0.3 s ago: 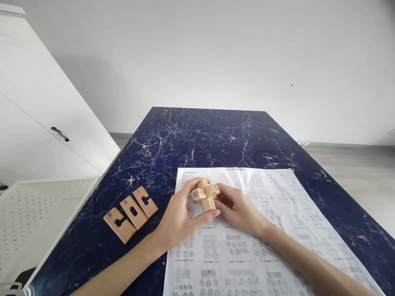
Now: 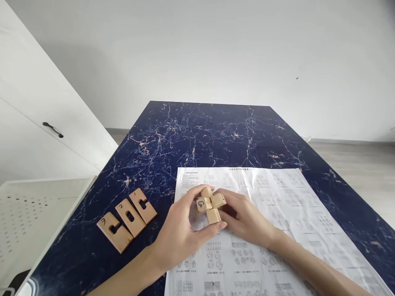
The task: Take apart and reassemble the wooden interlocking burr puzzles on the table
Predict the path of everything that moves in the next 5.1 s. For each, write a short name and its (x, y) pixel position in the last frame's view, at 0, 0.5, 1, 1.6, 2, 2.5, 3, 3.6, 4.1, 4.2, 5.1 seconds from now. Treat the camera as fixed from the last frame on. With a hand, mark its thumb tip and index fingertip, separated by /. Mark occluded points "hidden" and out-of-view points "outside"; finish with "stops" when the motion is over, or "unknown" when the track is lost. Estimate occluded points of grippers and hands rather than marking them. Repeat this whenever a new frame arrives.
pale wooden burr bar with narrow notch: (210, 206) (212, 211) (214, 211) (219, 228) (218, 230) (217, 222) (218, 220) (218, 219) (220, 215) (225, 207) (216, 221)
pale wooden burr bar with numbered end: (204, 204) (206, 210) (207, 210) (213, 223) (212, 225) (210, 214) (211, 211) (211, 209) (211, 201) (217, 194) (206, 208)
pale wooden burr bar with wide notch: (215, 201) (217, 206) (218, 208) (226, 225) (224, 229) (222, 219) (221, 215) (221, 213) (221, 208) (222, 205) (224, 217)
left hand: (226, 224)/(214, 189) (226, 228)/(213, 196) (229, 231)/(217, 195) (234, 265)/(230, 210) (234, 269)/(228, 215) (231, 252)/(220, 201) (232, 241)/(218, 201) (234, 239)/(215, 202) (234, 240)/(215, 195) (229, 235)/(215, 189) (217, 216)/(228, 201)
right hand: (216, 210)/(215, 215) (218, 209)/(218, 218) (219, 211)/(220, 220) (220, 239)/(219, 241) (217, 233)/(221, 242) (224, 217)/(214, 214) (223, 215)/(212, 215) (222, 214)/(209, 211) (217, 216)/(217, 222) (216, 215)/(221, 227) (219, 232)/(224, 246)

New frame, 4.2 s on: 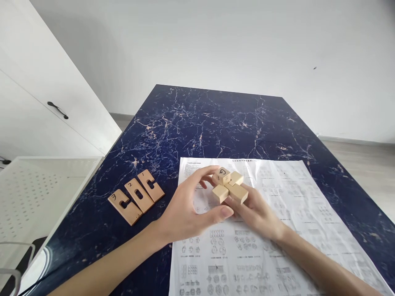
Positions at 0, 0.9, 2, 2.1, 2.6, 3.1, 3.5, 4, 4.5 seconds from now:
pale wooden burr bar with narrow notch: (231, 188) (223, 199) (228, 205) (227, 205) (225, 200) (229, 193) (221, 187) (225, 188) (226, 188)
pale wooden burr bar with numbered end: (223, 176) (213, 187) (218, 193) (217, 193) (214, 190) (222, 189) (224, 187) stops
pale wooden burr bar with wide notch: (228, 186) (231, 196) (236, 203) (235, 203) (232, 197) (231, 184) (213, 181) stops
left hand: (236, 212)/(222, 171) (226, 193)/(234, 182) (236, 247)/(237, 187) (235, 242)/(235, 187) (234, 235)/(230, 183) (232, 215)/(227, 176) (233, 211)/(224, 171) (233, 207)/(226, 173) (234, 210)/(226, 176)
right hand: (222, 195)/(225, 207) (225, 209)/(228, 223) (229, 216)/(232, 230) (228, 215)/(231, 229) (228, 211)/(232, 226) (236, 189)/(247, 213) (232, 192)/(237, 201) (233, 189)/(234, 192) (236, 190)/(232, 195)

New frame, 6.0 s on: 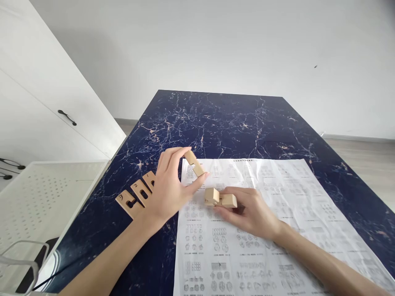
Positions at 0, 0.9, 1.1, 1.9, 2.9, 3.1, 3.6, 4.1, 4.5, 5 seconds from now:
pale wooden burr bar with narrow notch: (194, 163) (174, 165) (170, 165) stops
pale wooden burr bar with numbered end: (223, 201) (224, 197) (227, 191) (226, 205) (223, 210) (225, 211) (227, 211) (232, 215) (231, 214) (228, 211)
pale wooden burr bar with wide notch: (212, 197) (213, 192) (216, 185) (225, 213) (228, 199) (228, 198) (228, 196) (227, 195) stops
left hand: (204, 173)/(194, 150) (182, 164)/(179, 149) (202, 176)/(207, 168) (224, 197)/(204, 209) (230, 215)/(215, 214) (229, 211)/(215, 214) (227, 208)/(215, 216) (231, 210)/(220, 216) (231, 212)/(221, 214) (228, 209)/(221, 212)
right hand: (216, 207)/(218, 208) (216, 204)/(220, 206) (217, 198)/(229, 207) (227, 192)/(242, 209) (224, 190)/(248, 205) (223, 188)/(247, 205) (224, 185)/(246, 203) (223, 184)/(246, 202) (223, 183)/(246, 203) (223, 183)/(241, 201)

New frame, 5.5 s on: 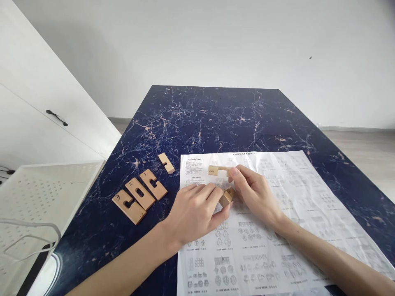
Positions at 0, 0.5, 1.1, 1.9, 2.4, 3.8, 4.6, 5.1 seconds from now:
pale wooden burr bar with numbered end: (225, 198) (197, 168) (173, 158) (167, 154) hidden hidden hidden (160, 159)
pale wooden burr bar with wide notch: (221, 170) (224, 166) (219, 171) (217, 174) (217, 176) (166, 150) (168, 155) (167, 157)
left hand: (227, 200)/(219, 202) (203, 168)/(196, 182) (177, 151)/(171, 165) (174, 155)/(165, 155) (174, 154)/(175, 144) (174, 151)/(168, 162) (175, 157)/(171, 147) (175, 156)/(167, 144)
right hand: (230, 168)/(235, 187) (236, 165)/(234, 183) (230, 171)/(230, 189) (227, 175)/(229, 191) (225, 176)/(230, 192) (223, 184)/(222, 195) stops

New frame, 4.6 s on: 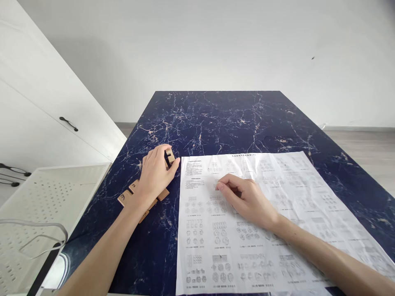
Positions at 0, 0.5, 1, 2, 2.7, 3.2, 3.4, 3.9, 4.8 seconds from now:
flat brown C-notched wooden piece marked 3: (130, 203) (130, 203) (139, 211) hidden (146, 204) hidden hidden hidden (202, 179)
flat brown slotted wooden piece marked 2: (138, 190) (138, 190) (145, 206) (152, 210) (154, 203) (165, 202) (189, 204) (197, 193) (208, 180)
flat brown C-notched wooden piece marked 1: (161, 192) (161, 192) (161, 192) (162, 198) (163, 195) (176, 194) (203, 198) (229, 192) (221, 176)
left hand: (176, 159)/(173, 149) (176, 158)/(168, 147) (167, 204)/(141, 176) (171, 198)/(150, 176) (174, 197)/(151, 172) (185, 196)/(159, 169) (205, 196)/(189, 166) (232, 189)/(235, 171) (224, 188)/(225, 166)
right hand: (219, 185)/(220, 196) (220, 186)/(221, 197) (220, 188)/(222, 199) (220, 189)/(223, 199) (221, 187)/(224, 198) (220, 188)/(223, 199) (221, 186)/(223, 196) (230, 170)/(230, 182) (222, 177)/(225, 189)

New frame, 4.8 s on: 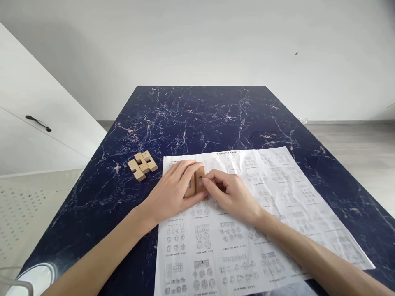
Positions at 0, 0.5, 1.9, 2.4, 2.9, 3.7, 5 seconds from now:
flat brown C-notched wooden piece marked 3: (181, 184) (176, 186) (175, 190) (176, 194) (175, 194) (174, 176) (186, 180)
flat brown slotted wooden piece marked 2: (190, 183) (188, 185) (188, 188) (190, 193) (194, 186) (201, 177) (203, 186)
flat brown C-notched wooden piece marked 1: (201, 180) (198, 185) (201, 194) stops
left hand: (207, 191)/(207, 168) (173, 164)/(185, 159) (175, 169)/(171, 169) (180, 172)/(175, 176) (182, 178)/(180, 177) (177, 164)/(162, 178) (181, 160)/(181, 180)
right hand: (204, 180)/(207, 193) (205, 180)/(209, 192) (191, 205)/(187, 177) (191, 209)/(188, 180) (192, 204)/(196, 172) (197, 198)/(204, 164) (201, 224)/(206, 156)

